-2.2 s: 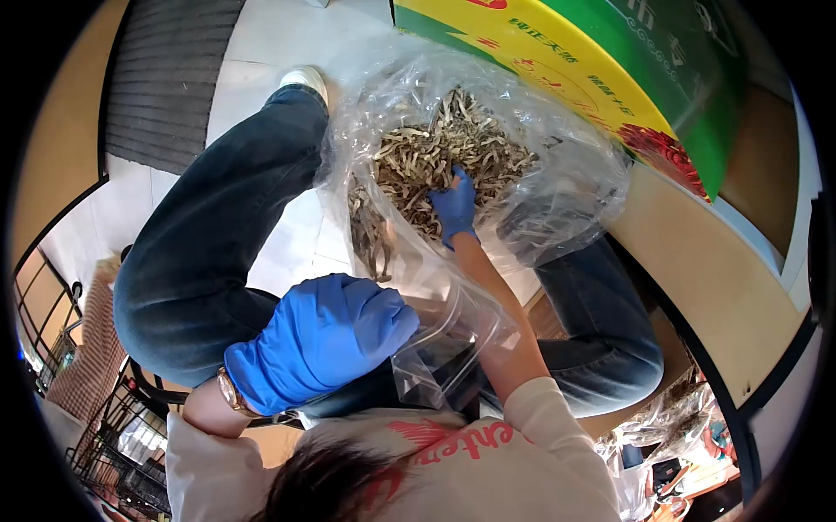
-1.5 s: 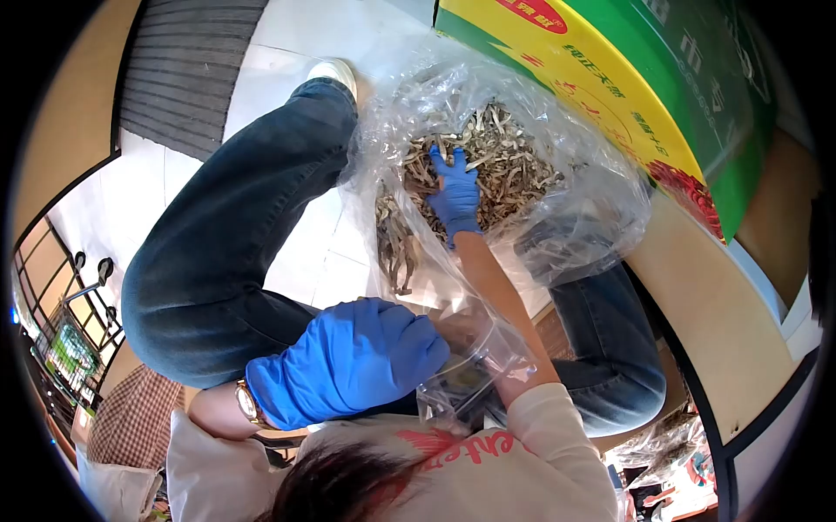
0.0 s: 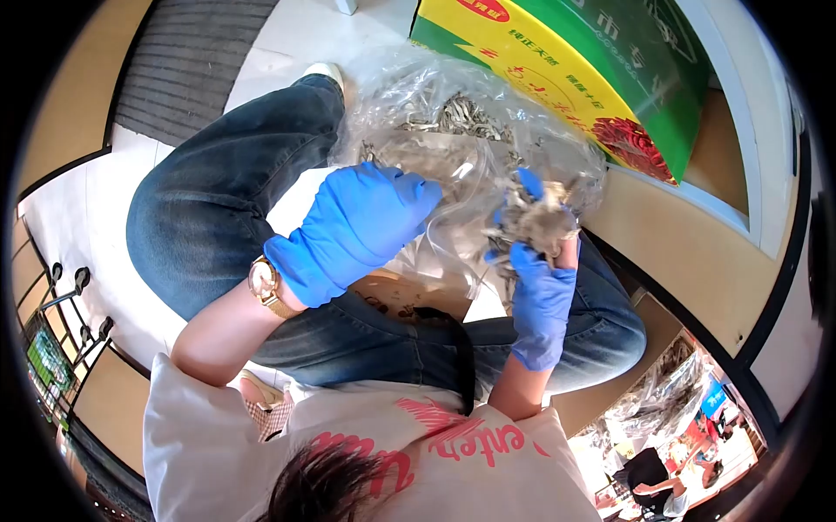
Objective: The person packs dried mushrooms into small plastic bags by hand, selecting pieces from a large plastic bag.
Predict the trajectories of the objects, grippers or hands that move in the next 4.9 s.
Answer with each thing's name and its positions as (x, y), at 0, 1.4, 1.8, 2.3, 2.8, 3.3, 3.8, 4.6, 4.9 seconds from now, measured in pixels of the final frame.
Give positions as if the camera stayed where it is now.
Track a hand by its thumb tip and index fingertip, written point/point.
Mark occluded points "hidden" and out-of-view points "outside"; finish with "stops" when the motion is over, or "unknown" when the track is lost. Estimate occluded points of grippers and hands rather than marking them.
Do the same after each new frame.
small clear zip bag: (455, 209) (490, 234) (461, 237) (452, 234) (450, 223) (452, 217) (450, 213) (458, 203) (459, 201)
handful of dried mushrooms: hidden hidden hidden hidden hidden hidden (466, 135) (565, 162) (597, 209)
left hand: (410, 218)/(412, 198) (440, 267)/(464, 257) (439, 281)/(446, 272) (428, 285)/(433, 278) (423, 285)/(436, 277) (424, 284)/(441, 272) (426, 275)/(434, 265) (412, 219)/(412, 207) (421, 217)/(411, 203)
right hand: (506, 250)/(533, 193) (527, 198)/(526, 182) (468, 193)/(466, 192) (460, 199)/(462, 199) (449, 182)/(459, 174) (463, 130)/(466, 96) (457, 154)/(461, 128) (569, 151)/(574, 136) (597, 205)/(619, 180)

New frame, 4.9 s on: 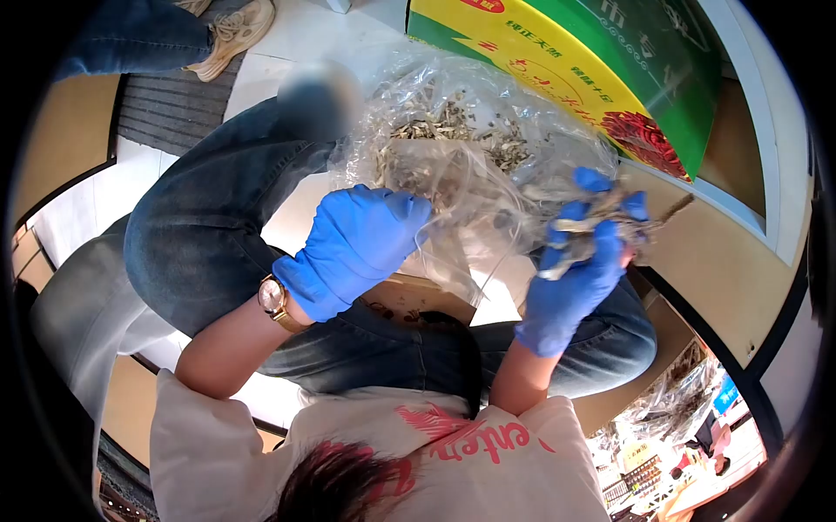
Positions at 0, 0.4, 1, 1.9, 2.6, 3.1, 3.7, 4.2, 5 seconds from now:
small clear zip bag: (455, 211) (448, 211) (440, 231) (426, 217) (450, 223) (448, 236) (447, 240) (453, 241) (450, 232)
handful of dried mushrooms: (601, 224) (485, 242) hidden hidden hidden hidden hidden hidden hidden
handful of dried mushrooms: hidden hidden hidden (477, 140) (573, 228) hidden hidden hidden hidden
left hand: (416, 229)/(404, 216) (420, 236)/(409, 220) (414, 286)/(421, 270) (401, 279)/(401, 272) (413, 237)/(401, 228) (411, 269)/(413, 257) (414, 305)/(420, 297) (415, 303)/(430, 288) (415, 290)/(428, 277)
right hand: (601, 221)/(627, 190) (479, 273)/(492, 236) (484, 134)/(483, 125) (481, 136)/(482, 129) (559, 231)/(570, 207) (552, 182)/(550, 167) (471, 191)/(474, 189) (531, 177)/(538, 175) (508, 152)/(511, 137)

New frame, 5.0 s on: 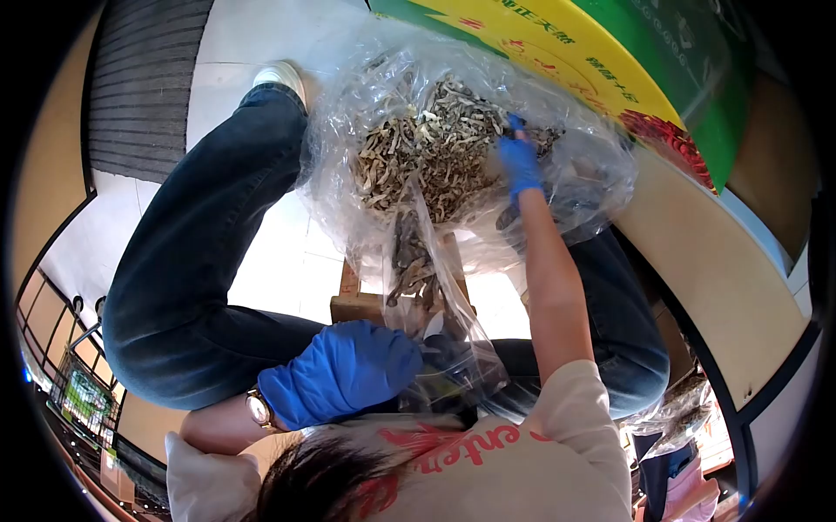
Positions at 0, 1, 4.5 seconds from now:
left hand: (392, 362)/(405, 348) (391, 360)/(396, 351) (510, 385)/(505, 361)
right hand: (506, 141)/(509, 122) (457, 107)/(472, 101) (610, 416)/(636, 387)

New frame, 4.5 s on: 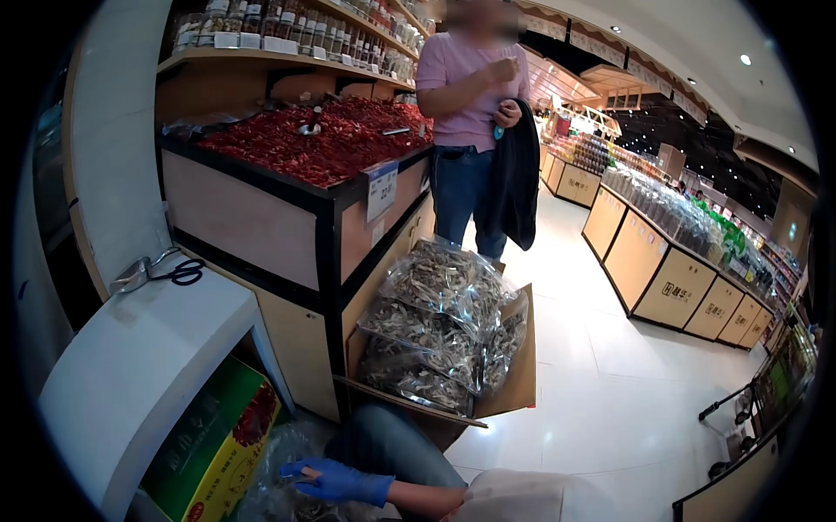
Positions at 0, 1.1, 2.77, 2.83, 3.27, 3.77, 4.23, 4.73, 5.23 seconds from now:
left hand: outside (303, 503)/(290, 506) (310, 508)/(299, 506) (310, 508)/(299, 506) (306, 509)/(294, 509) (297, 504)/(284, 492) (306, 505)/(292, 500) (299, 521)/(285, 518) unknown
right hand: (298, 484)/(289, 471) (642, 219)/(651, 201) (794, 290)/(794, 301) (780, 299)/(781, 310) (536, 412)/(537, 394) (516, 442)/(515, 427) (489, 444)/(483, 433) (328, 521)/(323, 518) unknown

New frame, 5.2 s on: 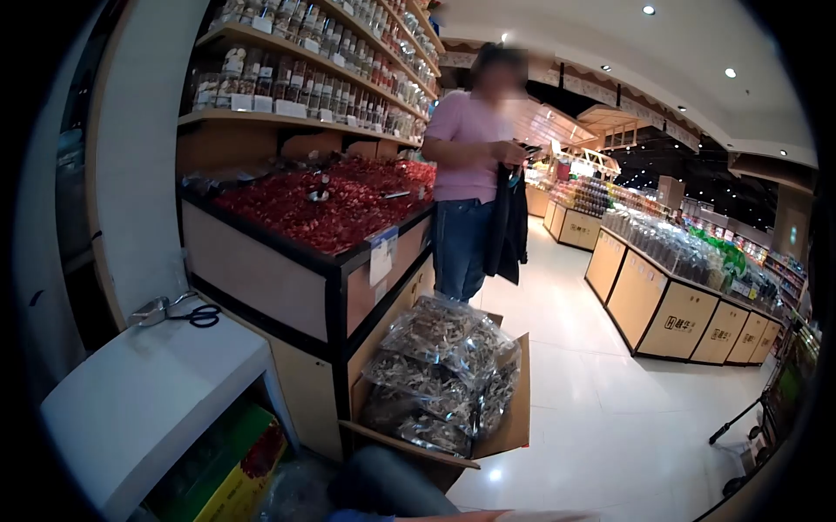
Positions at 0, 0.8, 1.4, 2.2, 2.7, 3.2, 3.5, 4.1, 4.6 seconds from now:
handful of dried mushrooms: hidden hidden hidden hidden hidden hidden hidden (286, 518) (267, 490)

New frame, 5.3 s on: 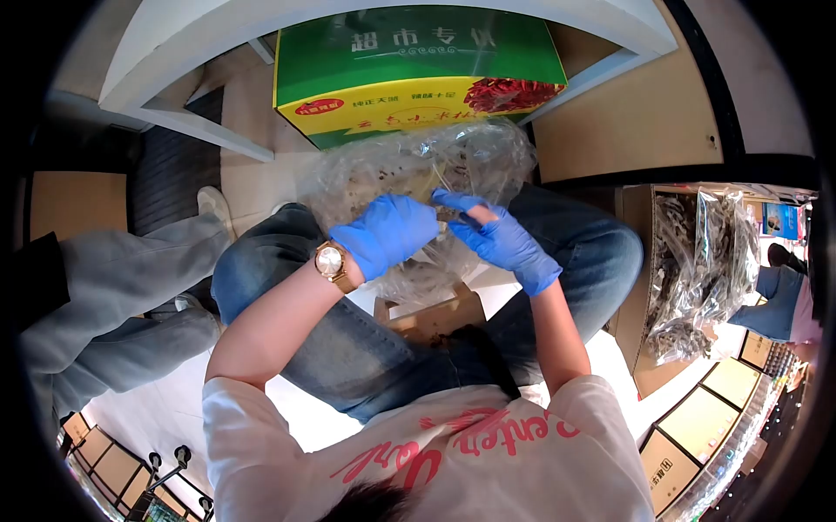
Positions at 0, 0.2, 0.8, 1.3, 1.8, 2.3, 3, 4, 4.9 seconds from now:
small clear zip bag: (431, 189) (416, 221) (347, 216) (339, 215) (349, 211) (388, 224) (399, 264) (307, 229) (326, 240)
handful of dried mushrooms: hidden hidden hidden hidden (419, 192) (466, 174) (408, 225) hidden hidden
left hand: (413, 228)/(413, 226) (372, 220)/(372, 218) (309, 247)/(316, 244) (304, 251)/(308, 248) (314, 251)/(320, 246) (355, 235)/(356, 236) (370, 251)/(363, 254) (279, 270)/(290, 260) (291, 277)/(296, 269)
right hand: (457, 224)/(445, 192) (487, 175)/(477, 160) (407, 225)/(392, 211) (404, 192)/(406, 168) (414, 200)/(413, 192) (453, 177)/(454, 165) (416, 248)/(407, 222) (384, 268)/(380, 262) (387, 198)/(385, 187)

